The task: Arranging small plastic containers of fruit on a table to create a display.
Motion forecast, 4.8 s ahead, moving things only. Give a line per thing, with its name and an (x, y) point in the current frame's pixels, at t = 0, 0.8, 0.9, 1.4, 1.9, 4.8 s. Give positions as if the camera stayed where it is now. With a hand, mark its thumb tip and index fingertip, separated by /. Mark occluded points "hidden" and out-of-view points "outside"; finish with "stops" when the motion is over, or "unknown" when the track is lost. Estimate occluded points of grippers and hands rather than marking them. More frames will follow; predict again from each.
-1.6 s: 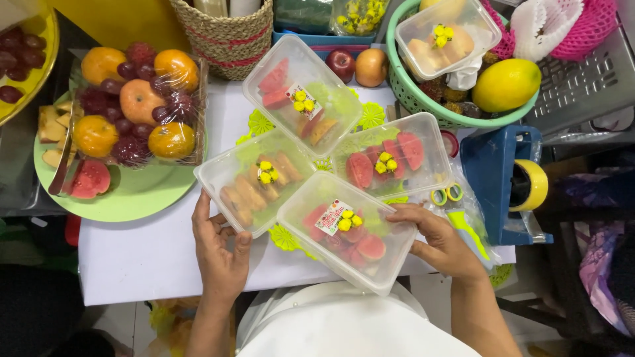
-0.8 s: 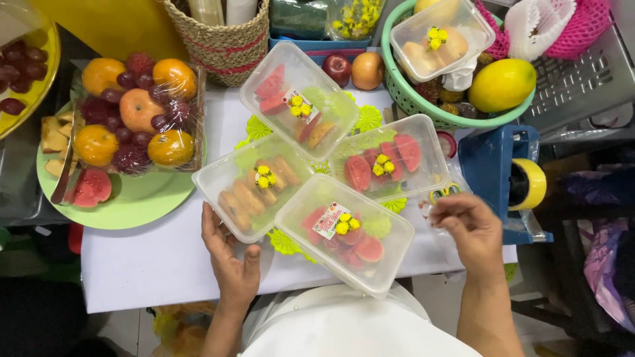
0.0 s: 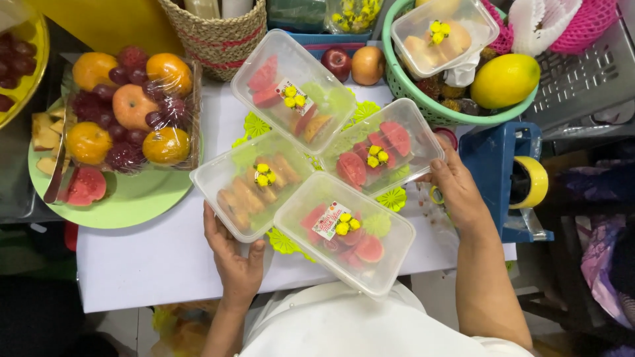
left hand: (259, 242)/(207, 205) (259, 247)/(211, 208) (258, 249)/(211, 210) (259, 253)/(205, 217) (259, 250)/(202, 213) (237, 249)/(216, 220)
right hand: (434, 161)/(425, 137) (345, 98)/(355, 85) (338, 93)/(352, 88) (337, 97)/(351, 104) (346, 102)/(353, 91) unknown

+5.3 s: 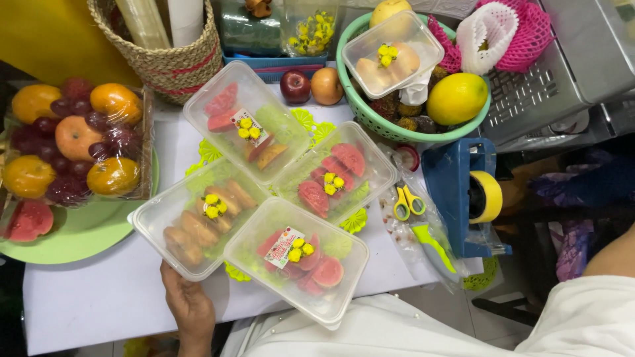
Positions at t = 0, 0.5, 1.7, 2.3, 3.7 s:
clear container of guava and apple wedges: hidden (509, 31) (441, 157) (418, 237) (399, 239)

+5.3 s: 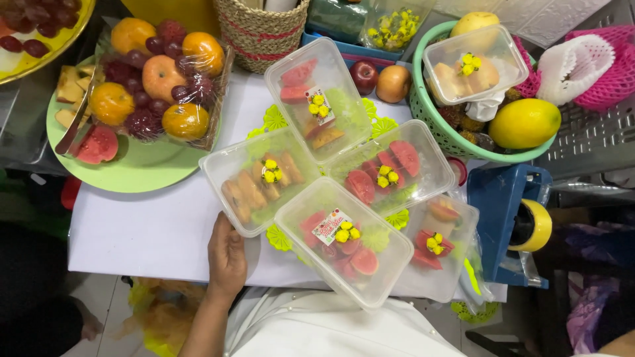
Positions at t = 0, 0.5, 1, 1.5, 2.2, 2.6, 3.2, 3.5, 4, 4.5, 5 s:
clear container of avocado with round sticker: hidden (413, 124) (374, 139) (371, 136) (387, 128) (379, 125) (370, 133) (365, 135) stops
left hand: (233, 233)/(245, 206) (235, 238)/(252, 215) (235, 239)/(252, 218) (236, 238)/(252, 215) (236, 238)/(248, 209) (236, 238)/(249, 208) (235, 238)/(245, 207) (235, 238)/(244, 207) (236, 238)/(244, 208) (236, 239)/(247, 208) (237, 241)/(249, 208)

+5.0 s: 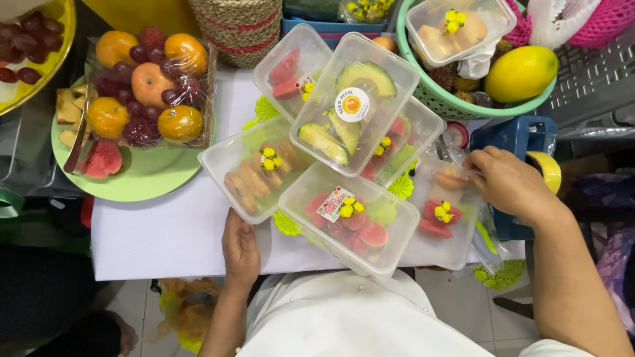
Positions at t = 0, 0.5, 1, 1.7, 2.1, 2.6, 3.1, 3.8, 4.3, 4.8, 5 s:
clear container of brown fruit slices: (259, 170) (261, 172) (260, 171) (236, 182) stops
clear container of guava and apple wedges: (443, 212) (457, 221) (532, 199) (337, 171) (307, 185) (289, 190) (286, 181) (284, 172) (276, 170) (283, 163) (285, 162)
clear container of avocado with round sticker: (354, 104) (354, 104) (354, 104) (354, 104) (354, 104) (354, 104) (351, 102) (348, 97) (348, 80) (363, 101) (360, 107)
left hand: (244, 225)/(253, 194) (245, 224)/(252, 194) (245, 224)/(253, 198) (234, 237)/(207, 198) (240, 258)/(203, 200) (219, 229)/(223, 168) (229, 211)/(227, 158) (222, 168)/(227, 154) (204, 145)/(219, 134) (214, 137)/(227, 141) (218, 135)/(229, 135)
right hand: (473, 176)/(469, 169) (496, 179)/(494, 182) (585, 165)/(579, 162) (407, 176)/(407, 175) (379, 184)/(382, 183) (365, 230)/(366, 225) (382, 142)/(388, 152) (380, 110)/(380, 120) (385, 80)/(385, 93) (393, 85)/(415, 91) (389, 85)/(398, 99)

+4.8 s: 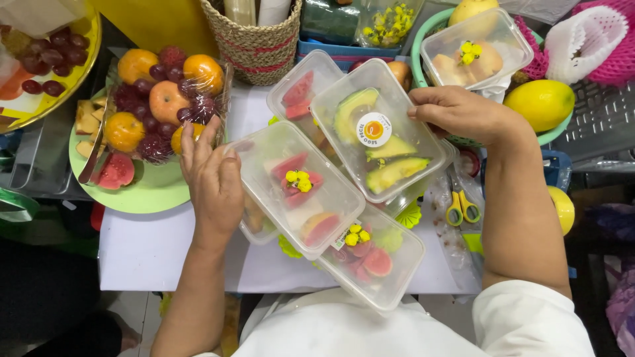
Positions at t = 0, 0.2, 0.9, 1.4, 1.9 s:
clear container of brown fruit slices: (254, 218) (254, 218) (254, 218) (254, 218) (243, 210)
clear container of avocado with round sticker: (377, 130) (374, 135) (376, 144) stops
left hand: (229, 158)/(241, 161) (232, 157)/(243, 155) (234, 163)/(227, 136) (224, 191)/(217, 157) (229, 203)/(207, 169)
right hand: (408, 114)/(430, 121) (404, 114)/(413, 128) (428, 132)/(431, 126) (389, 332)/(374, 262) (391, 298)/(365, 271)

